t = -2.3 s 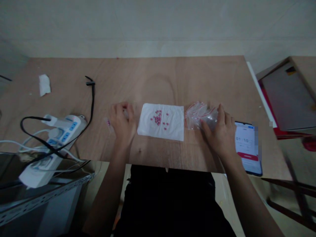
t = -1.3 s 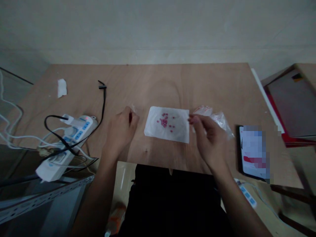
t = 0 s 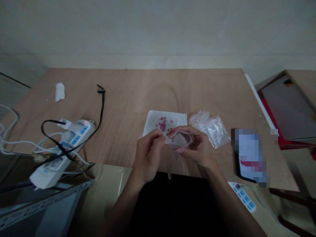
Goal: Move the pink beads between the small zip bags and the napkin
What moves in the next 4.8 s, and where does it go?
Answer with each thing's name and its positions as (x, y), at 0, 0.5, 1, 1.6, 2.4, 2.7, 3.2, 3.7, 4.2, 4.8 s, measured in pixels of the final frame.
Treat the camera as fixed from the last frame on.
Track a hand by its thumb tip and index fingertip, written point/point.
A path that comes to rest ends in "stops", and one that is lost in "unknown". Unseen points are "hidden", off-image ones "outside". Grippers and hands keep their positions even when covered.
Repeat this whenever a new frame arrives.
stack of small clear zip bags: (210, 128) (210, 128) (210, 128) (203, 124) (144, 121) (118, 120) (119, 120) (114, 123) stops
small clear zip bag: (179, 140) (173, 134) (170, 123) (199, 122) hidden hidden hidden hidden hidden hidden
small clear zip bag: hidden hidden hidden hidden hidden hidden hidden (118, 128) (133, 131) (133, 123)
left hand: (161, 134)/(159, 146) (172, 119)/(176, 122) unknown
right hand: (173, 150)/(172, 131) (169, 130)/(177, 133) (168, 129)/(170, 116) (190, 128)/(201, 120) unknown

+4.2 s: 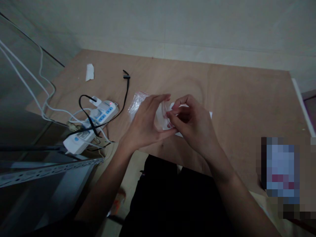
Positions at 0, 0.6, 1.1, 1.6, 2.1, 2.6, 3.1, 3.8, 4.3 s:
small clear zip bag: (164, 117) (170, 107) (174, 140) (176, 137) (175, 134) (180, 133) (200, 134) (207, 141) (206, 147)
left hand: (176, 130)/(172, 98) (179, 111)/(171, 102) (181, 142)/(175, 135) (183, 138)/(178, 133) (182, 136)/(176, 129) (187, 136)/(181, 127) (204, 140)/(195, 125) (193, 138)/(193, 140) (205, 147)/(203, 146)
right hand: (169, 115)/(167, 108) (187, 98)/(184, 96) (189, 128)/(188, 128) (191, 127)/(187, 125) (192, 129)/(186, 130) (193, 127)/(188, 128) (190, 136)/(183, 136) (211, 141)/(216, 131) (206, 147)/(204, 147)

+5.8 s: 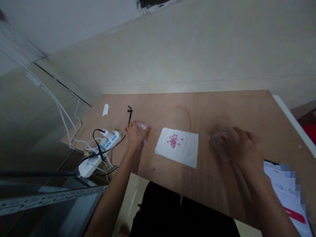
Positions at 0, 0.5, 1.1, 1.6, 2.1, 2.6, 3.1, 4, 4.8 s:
small clear zip bag: (221, 142) (210, 146) stops
small clear zip bag: (142, 126) (130, 136) (143, 159) (163, 156) (174, 159) (175, 178) (170, 184) (187, 164) (197, 150)
left hand: (149, 127)/(137, 121) (143, 132)/(127, 119) (159, 161)/(146, 147) (177, 165)/(165, 145) (192, 165)/(182, 145) (201, 168)/(183, 152) (174, 157)/(173, 158) (186, 158)/(187, 159) (150, 149)/(151, 154)
right hand: (223, 132)/(229, 127) (189, 145)/(184, 142) (181, 141)/(179, 142) (174, 152)/(171, 151) (185, 158)/(177, 157) (186, 166)/(179, 169) (186, 167)/(185, 155) (188, 156)/(188, 159) unknown

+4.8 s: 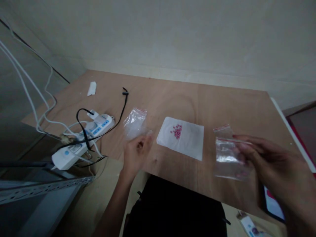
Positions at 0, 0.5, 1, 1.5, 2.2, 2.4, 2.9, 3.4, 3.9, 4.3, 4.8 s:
small clear zip bag: (223, 141) (228, 134) stops
small clear zip bag: (146, 136) (142, 138) (167, 155) (179, 159) (160, 155) (163, 147) (179, 142) (185, 147) (195, 150) (198, 154) (200, 160)
left hand: (155, 137)/(155, 144) (151, 138)/(150, 143) (166, 153)/(163, 164) (183, 164)/(184, 149) (174, 154)/(167, 151) (178, 149)/(169, 141) (191, 146)/(183, 136) (193, 150)/(186, 141) (193, 141)/(189, 146) (204, 151)/(200, 152) (205, 154)/(202, 155)

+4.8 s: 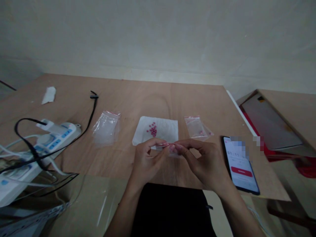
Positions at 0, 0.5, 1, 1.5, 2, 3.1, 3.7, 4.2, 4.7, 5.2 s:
small clear zip bag: (171, 153) (189, 139) (192, 126) stops
small clear zip bag: hidden hidden (110, 120) (137, 145) (136, 158) (139, 145) (140, 143) (147, 139) (159, 141) (163, 147)
left hand: (174, 146)/(172, 148) (136, 130)/(137, 127) (119, 121)/(106, 113) (149, 148)/(141, 126) (147, 156)/(141, 149) (150, 146)/(138, 139) (152, 145)/(141, 138) (159, 146)/(145, 133) (150, 135)/(149, 138) (160, 143)/(160, 143)
right hand: (176, 145)/(169, 147) (191, 126)/(193, 122) (202, 111)/(203, 108) (143, 141)/(137, 144) (159, 129)/(154, 129) (155, 123)/(154, 125) (154, 121)/(152, 122) (145, 144)/(141, 148) (167, 136)/(165, 136) (168, 140)/(171, 125)

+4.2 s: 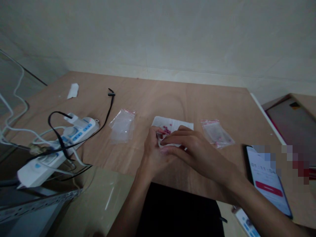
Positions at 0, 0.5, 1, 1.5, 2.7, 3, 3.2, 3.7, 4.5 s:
small clear zip bag: (163, 141) (177, 144) (181, 151) (181, 156) (205, 149) (216, 132) stops
small clear zip bag: hidden hidden hidden hidden hidden (127, 116) (128, 116) (155, 139) (151, 160)
left hand: (176, 149)/(163, 134) (169, 137)/(167, 140) (179, 147)/(179, 146) (182, 151)/(182, 152) (144, 130)/(146, 127) (136, 118)/(121, 109) (136, 118)/(126, 108) (162, 145)/(159, 123) (165, 160)/(158, 151)
right hand: (164, 146)/(159, 150) (187, 141)/(185, 140) (190, 145)/(192, 129) (186, 151)/(187, 156) (210, 132)/(217, 123) (228, 117)/(228, 117) (218, 117)/(217, 113) (159, 138)/(158, 133) (180, 129)/(172, 126)

